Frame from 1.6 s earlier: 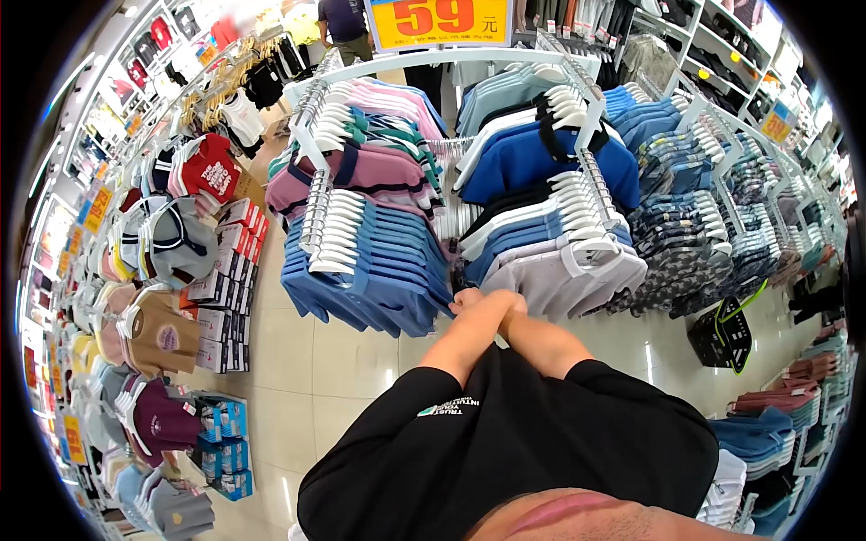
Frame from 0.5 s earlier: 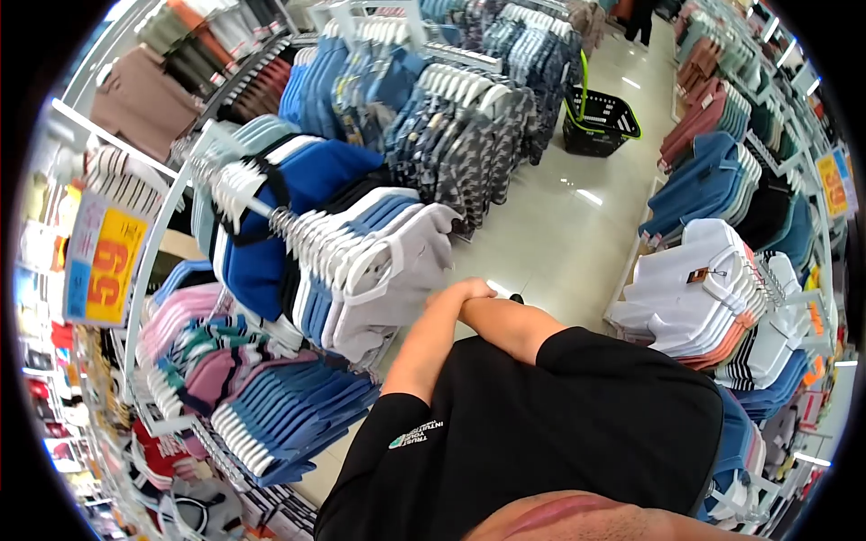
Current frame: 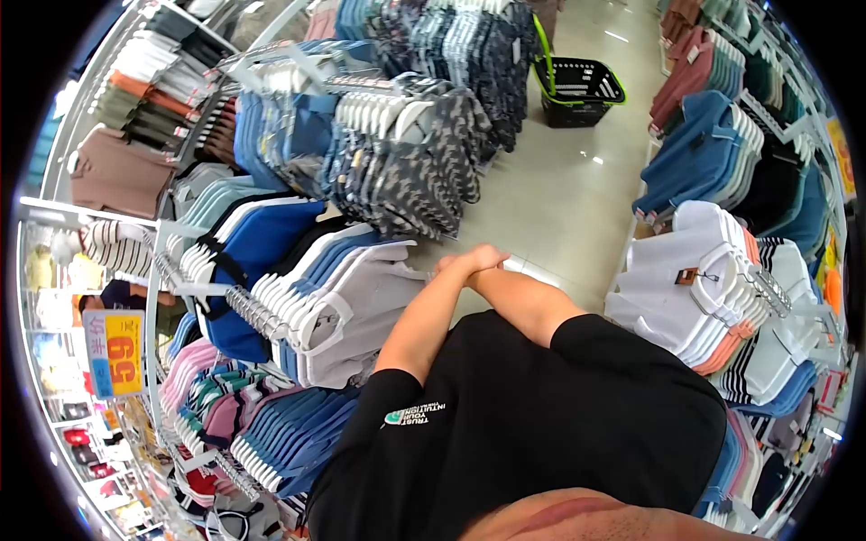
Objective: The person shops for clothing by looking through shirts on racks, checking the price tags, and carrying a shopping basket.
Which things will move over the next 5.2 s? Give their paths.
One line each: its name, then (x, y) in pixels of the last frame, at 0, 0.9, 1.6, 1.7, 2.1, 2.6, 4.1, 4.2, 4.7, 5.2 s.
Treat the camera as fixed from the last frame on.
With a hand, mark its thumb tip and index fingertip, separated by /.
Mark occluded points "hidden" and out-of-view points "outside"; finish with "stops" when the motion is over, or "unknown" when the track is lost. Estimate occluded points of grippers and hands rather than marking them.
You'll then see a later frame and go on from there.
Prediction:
gray leaf-patterned shirt: (430, 176) (438, 157) (446, 142) (446, 141) (452, 134) (453, 122) (405, 137) stops
bunch of dark gray and white hang tags: hidden hidden hidden hidden hidden hidden (435, 126) (434, 120) (442, 120) (451, 119)
left hand: (512, 258)/(501, 271) (425, 133)/(410, 136) (412, 129)/(408, 129) (413, 131)/(410, 134) (419, 121)/(414, 132) (428, 113)/(421, 120) (409, 129)/(416, 124) (410, 129)/(415, 126) (426, 120)/(450, 120) (427, 116)/(458, 110)

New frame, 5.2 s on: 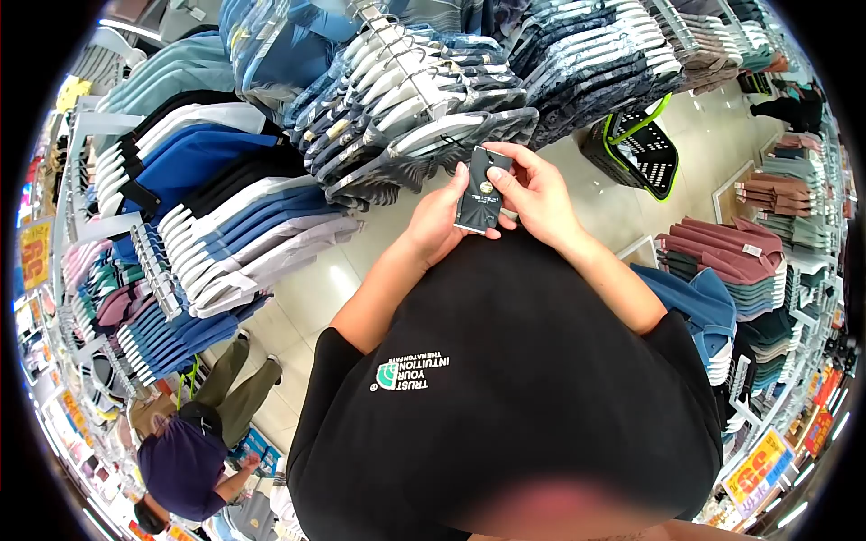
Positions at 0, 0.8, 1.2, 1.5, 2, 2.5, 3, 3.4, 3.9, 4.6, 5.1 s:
bunch of dark gray and white hang tags: (483, 191) (483, 174) (478, 177) (470, 170) (465, 167) (464, 168) (476, 179) (486, 179) (507, 176) (491, 160) (503, 163)
left hand: (457, 162)/(502, 177) (459, 148)/(495, 144) (456, 152)/(487, 143) (452, 151)/(478, 149) (446, 150)/(474, 147) (441, 148)/(461, 135) (444, 145)/(479, 141) (449, 134)/(488, 130) (467, 147)/(486, 132) (500, 170)/(480, 129) (483, 165)/(475, 129)
right hand: (494, 171)/(487, 151) (485, 216)/(486, 143) (478, 218)/(478, 148) (478, 203)/(472, 157) (491, 193)/(474, 164) (489, 191)/(477, 167) (476, 214)/(474, 173) (479, 221)/(482, 173) (500, 201)/(507, 158) (512, 184)/(512, 152) (539, 164)/(520, 152)

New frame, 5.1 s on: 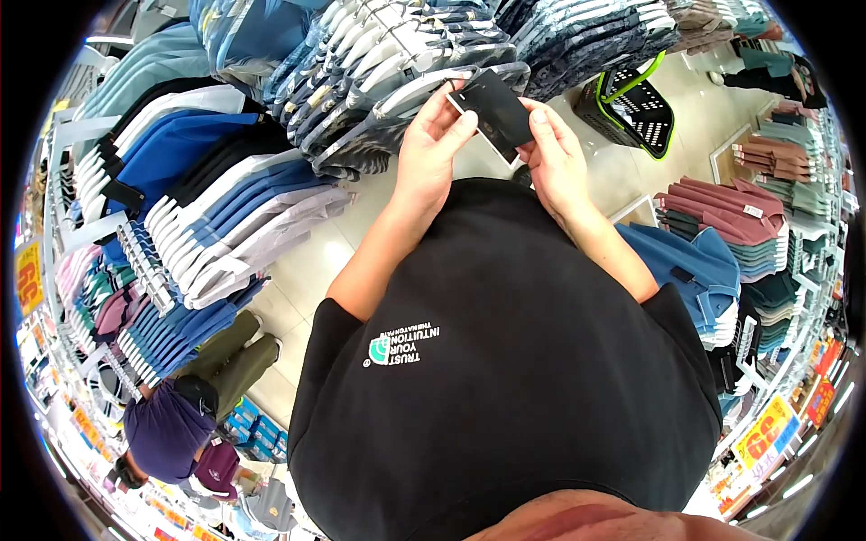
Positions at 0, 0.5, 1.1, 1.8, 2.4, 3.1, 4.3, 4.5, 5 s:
gray leaf-patterned shirt: (390, 128) (390, 128) (390, 128) (390, 128) (390, 128) (394, 126) (426, 127) (438, 120) (448, 121)
bunch of dark gray and white hang tags: (495, 115) (489, 123) (478, 125) (482, 118) (462, 125) (485, 125) hidden hidden hidden
left hand: (475, 116)/(463, 81) (446, 107)/(461, 84) (455, 102)/(457, 95) (426, 92)/(456, 89) (448, 108)/(470, 111) (451, 136)/(425, 104) (461, 157)/(446, 129) (469, 156)/(451, 126) (468, 154)/(448, 123)
right hand: (534, 114)/(512, 103) (523, 124)/(506, 115) (498, 136)/(494, 106) (500, 132)/(501, 102) (487, 132)/(486, 100) (497, 126)/(492, 117) (451, 125)/(443, 118) (467, 126)/(461, 118) (533, 161)/(530, 156)

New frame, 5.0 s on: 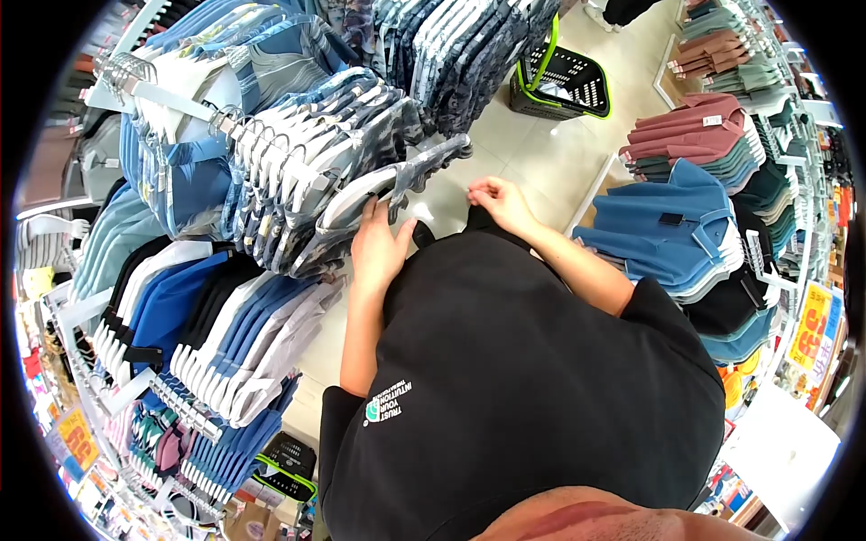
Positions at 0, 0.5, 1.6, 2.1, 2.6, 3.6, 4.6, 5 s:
gray leaf-patterned shirt: (379, 200) (393, 191) (377, 193) (379, 189) (393, 164) (393, 174) (386, 182) (386, 182)
black hang tags with red and green logo: hidden hidden hidden hidden hidden (525, 47) (569, 57) (559, 33)
left hand: (409, 221)/(381, 200) (407, 216)/(379, 195) (397, 206)/(369, 182) (396, 200)/(372, 181) (400, 172)/(371, 163) (478, 142)/(429, 144) (588, 71)/(551, 36) (571, 44)/(548, 19)
right hand: (473, 195)/(469, 191) (500, 218)/(498, 216) (510, 223)/(509, 221) (514, 218)/(513, 217) (529, 190)/(530, 193) (520, 50)/(522, 39) (568, 44)/(559, 43) (570, 25)/(560, 24)

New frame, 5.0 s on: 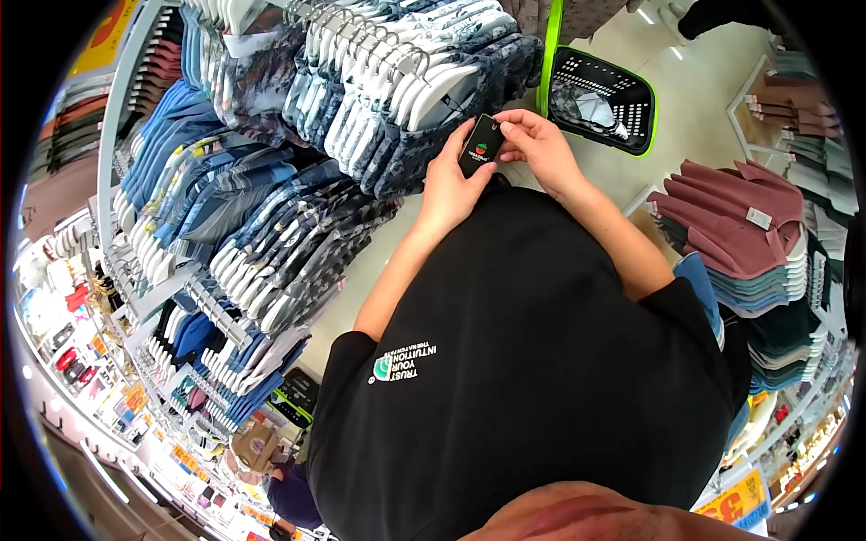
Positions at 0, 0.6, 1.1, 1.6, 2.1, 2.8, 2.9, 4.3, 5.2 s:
black hang tags with red and green logo: (480, 146) (463, 135) (465, 106) (457, 98) hidden hidden hidden hidden hidden
left hand: (492, 166)/(467, 123) (452, 123)/(467, 123) (445, 146)/(458, 139) (504, 193)/(507, 184) (525, 164)/(525, 157) (533, 162)/(531, 157) (535, 161)/(532, 156) (525, 117)/(533, 119) (510, 182)/(509, 176)
right hand: (505, 125)/(494, 120) (484, 143)/(474, 102) (490, 95)/(484, 87) (476, 100)/(470, 90) (538, 52)/(529, 28) (535, 129)/(526, 111) (537, 137)/(526, 117) (544, 172)/(546, 155) (515, 151)/(498, 152)

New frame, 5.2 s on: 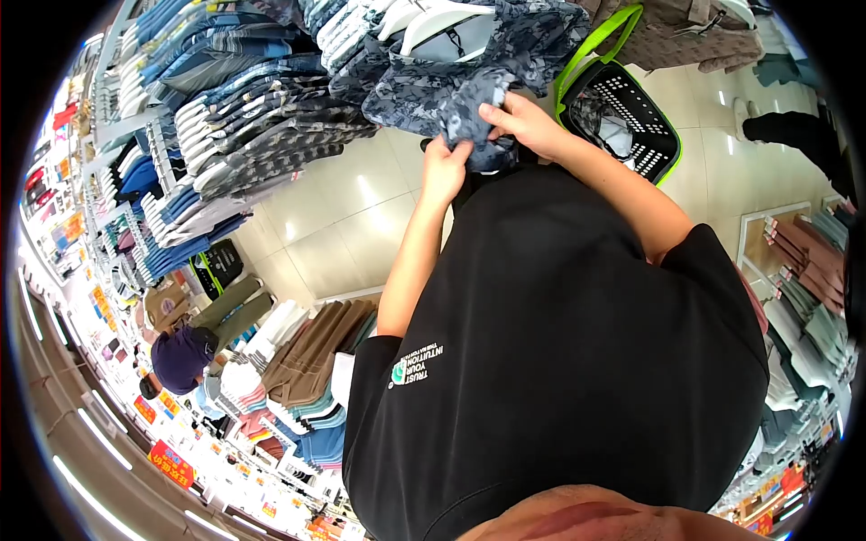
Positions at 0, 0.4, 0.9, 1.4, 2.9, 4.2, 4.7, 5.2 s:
navy camouflage shirt: (463, 88) (451, 101) (456, 98) (459, 100) (468, 99) (471, 93) (463, 91) (462, 89)
left hand: (468, 139)/(472, 133) (426, 129)/(452, 121) (436, 125)/(459, 115) (492, 161)/(487, 158) (490, 153)/(484, 137) (495, 126)/(493, 119) (463, 124)/(449, 110) (441, 104)/(438, 90)
right hand: (481, 108)/(468, 104) (476, 151)/(461, 122) (490, 125)/(491, 130) (485, 162)/(470, 153) (494, 124)/(478, 113) (510, 127)/(497, 116) (521, 129)/(506, 119) (507, 132)/(497, 122)

